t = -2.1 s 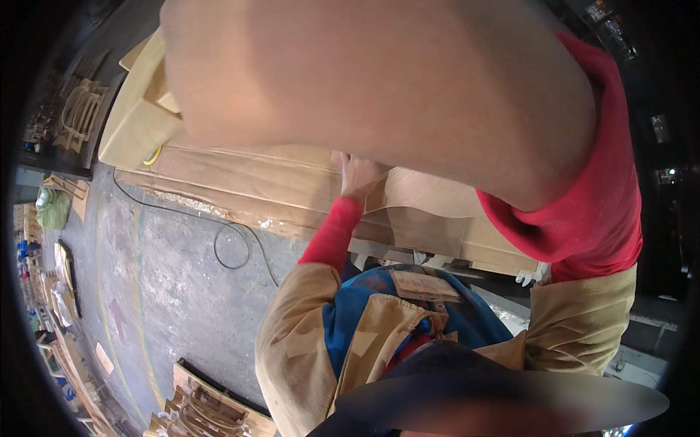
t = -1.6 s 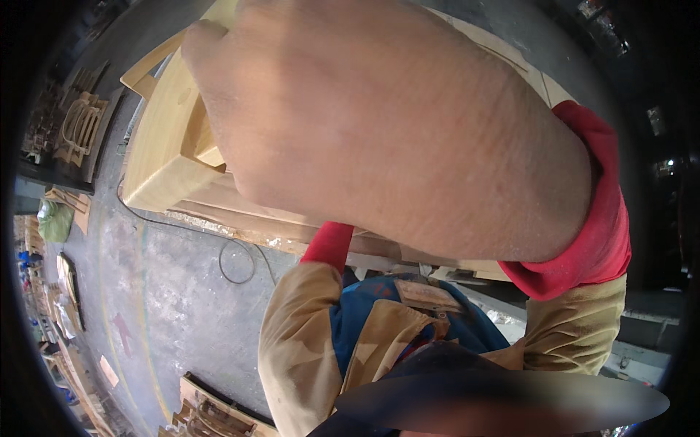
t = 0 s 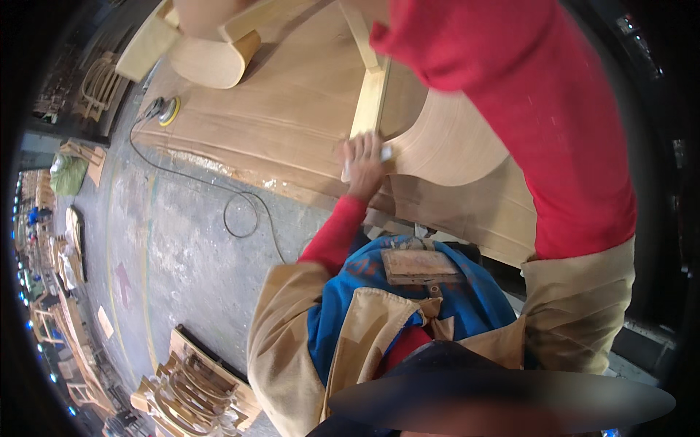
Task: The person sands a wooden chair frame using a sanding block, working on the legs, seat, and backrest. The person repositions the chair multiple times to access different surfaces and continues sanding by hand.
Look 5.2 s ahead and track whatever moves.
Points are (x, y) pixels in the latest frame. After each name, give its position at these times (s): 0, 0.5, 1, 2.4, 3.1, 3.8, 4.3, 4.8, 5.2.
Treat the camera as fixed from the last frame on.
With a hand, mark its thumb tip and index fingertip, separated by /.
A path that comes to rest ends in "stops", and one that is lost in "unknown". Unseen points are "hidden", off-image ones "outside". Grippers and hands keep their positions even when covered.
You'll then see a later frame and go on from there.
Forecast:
wooden chair frame with curved backrest: (421, 126) (438, 136) (443, 142) (352, 9) outside (470, 103) (447, 128) (439, 105) (455, 93)
folded sandpaper sanding block: (366, 153) (361, 151) (365, 141) (364, 103) (371, 101) (378, 99) (342, 207) (354, 172) (366, 137)
left hand: (376, 159)/(372, 135) (373, 157)/(366, 135) (373, 146)/(367, 126) (367, 110)/(377, 96) (375, 121)/(386, 108) (380, 113)/(383, 93) (345, 211)/(342, 190) (364, 180)/(363, 157) (376, 150)/(374, 130)
right hand: (353, 58)/(300, 11) (329, 40)/(280, 3) (296, 15)/outside (435, 32)/outside (367, 24)/outside (282, 26)/outside (232, 35)/(221, 6) (289, 20)/outside (267, 18)/outside

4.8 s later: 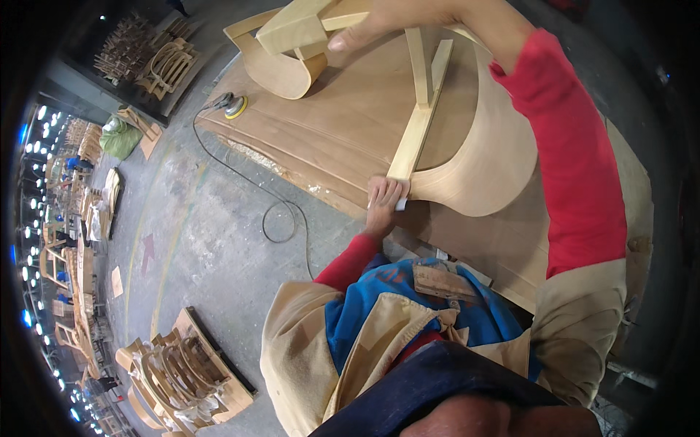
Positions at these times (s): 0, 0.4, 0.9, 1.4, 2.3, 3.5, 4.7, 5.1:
wooden chair frame with curved backrest: (448, 120) (464, 114) (465, 113) (445, 122) (412, 102) (413, 99) (458, 140) (442, 110)
folded sandpaper sanding block: (392, 194) (407, 165) (195, 57) (261, 15) outside outside (280, 44) (283, 38)
left hand: (399, 203)/(401, 181) (414, 177)/(415, 159) (210, 47)/(184, 38) (290, 13)/(280, 17) outside outside (305, 25)/(294, 6) (291, 21)/(275, 1)
right hand: (347, 49)/outside (334, 45)/(330, 3) outside (474, 41)/(450, 31) (504, 132)/(505, 122) (525, 300)/(545, 281) outside/(444, 2) outside

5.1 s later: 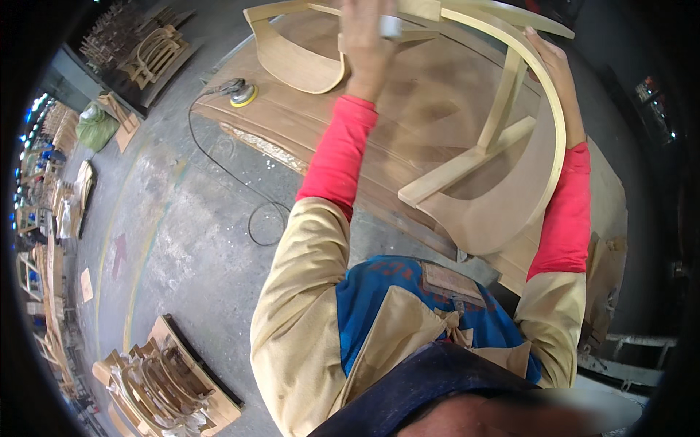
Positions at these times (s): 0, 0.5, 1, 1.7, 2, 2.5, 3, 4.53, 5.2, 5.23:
wooden chair frame with curved backrest: (503, 126) (511, 146) (504, 167) (449, 87) (459, 125) (463, 153) (489, 159) (462, 152) (468, 155) (469, 154)
folded sandpaper sanding block: (383, 26) (366, 170) (402, 148) (330, 28) (340, 146) (390, 117) (422, 141) (451, 156) (520, 192) (518, 190)
left hand: (395, 13)/outside (361, 157)/(354, 155) (405, 154)/(402, 145) (332, 18)/(337, 20) (339, 126)/(342, 127) (404, 129)/(395, 125) (446, 153)/(440, 148) (464, 173)/(474, 151) (508, 211)/(528, 204) (503, 209)/(526, 203)
right hand: (531, 27)/(517, 37) (531, 42)/(518, 52) (535, 74)/(514, 69) (527, 135)/(512, 150) (521, 144)/(517, 160) (500, 168)/(494, 165) (543, 197)/(538, 183) (539, 187)/(534, 186) (546, 193)/(542, 190) (547, 196)/(544, 193)

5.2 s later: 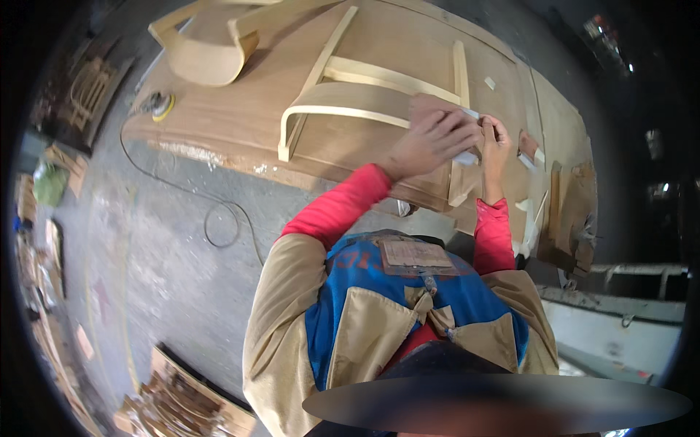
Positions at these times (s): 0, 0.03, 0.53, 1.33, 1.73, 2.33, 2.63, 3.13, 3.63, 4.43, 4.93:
wooden chair frame with curved backrest: (377, 98) (379, 96) (403, 105) (406, 105) (392, 106) (396, 98) (369, 103) (347, 97) (351, 99) (355, 95) (360, 92)
folded sandpaper sanding block: (443, 123) (441, 122) (464, 149) (396, 127) (452, 146) (373, 106) (433, 120) (287, 120) (302, 110) (286, 105) (265, 104)
left hand: (434, 147)/(455, 134) (429, 146)/(453, 134) (451, 163)/(476, 156) (403, 144)/(425, 135) (437, 156)/(461, 146) (379, 122)/(396, 101) (425, 132)/(443, 116) (298, 130)/(283, 112) (306, 122)/(294, 101) (293, 122)/(267, 111) (270, 115)/(256, 109)
right hand: (481, 120)/(477, 118) (483, 124)/(480, 121) (472, 156)/(468, 141) (450, 180)/(466, 163) (450, 179)/(466, 161) (451, 179)/(470, 163) (468, 160)/(489, 128) (431, 135)/(434, 109) (442, 127)/(444, 110) (439, 125)/(440, 110) (437, 126)/(436, 110)

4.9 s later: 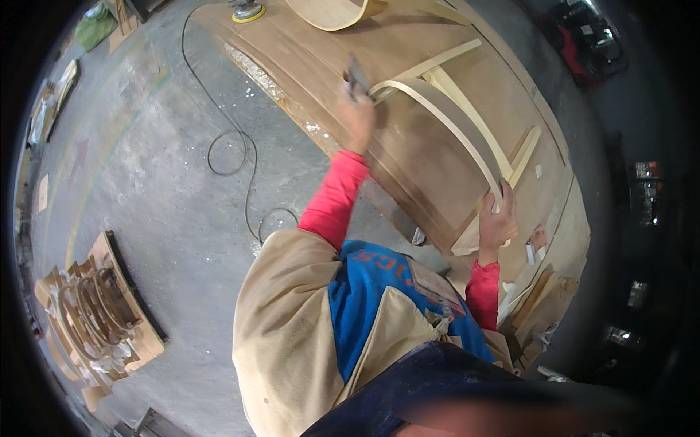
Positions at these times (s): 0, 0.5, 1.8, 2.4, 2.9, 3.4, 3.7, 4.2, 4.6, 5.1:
wooden chair frame with curved backrest: (454, 126) (461, 130) (441, 113) (460, 120) (479, 138) (479, 138) (472, 139) (448, 119) stops
folded sandpaper sanding block: (357, 76) (338, 98) (363, 98) (394, 85) (417, 179) (381, 152) (343, 130) (352, 124) (365, 123) (369, 119)
left hand: (355, 89)/(344, 75) (354, 99)/(346, 98) (373, 102)/(366, 98) (403, 94)/(400, 77) (424, 161)/(427, 163) (400, 118)/(401, 110) (435, 100)/(436, 97) (420, 86)/(430, 95) stops
right hand: (495, 194)/(503, 181) (491, 195)/(500, 180) (495, 202)/(513, 197) (493, 197)/(509, 189) (434, 191)/(433, 177) (390, 141)/(384, 139) (362, 105)/(370, 107) (361, 112)/(363, 116) (362, 110)/(364, 118) (367, 108)/(370, 114)

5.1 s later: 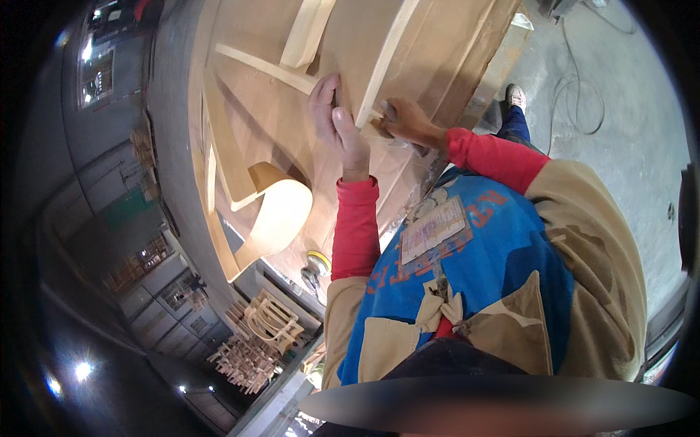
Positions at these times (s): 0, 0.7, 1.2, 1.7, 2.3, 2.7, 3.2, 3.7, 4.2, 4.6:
wooden chair frame with curved backrest: (345, 44) outside outside outside outside outside outside outside outside outside
folded sandpaper sanding block: (392, 114) (380, 45) outside outside outside outside outside outside outside outside
left hand: (336, 108)/(334, 79) (322, 102)/(327, 81) (324, 103)/(325, 78) (375, 68)/(340, 33) (367, 74)/(335, 41) (360, 75)/(332, 43) (354, 82)/(326, 57) (350, 86)/(325, 66) (351, 84)/(325, 68) (349, 55)/(326, 50)
right hand: (380, 122)/(385, 113) (362, 68)/(340, 26) outside outside unknown

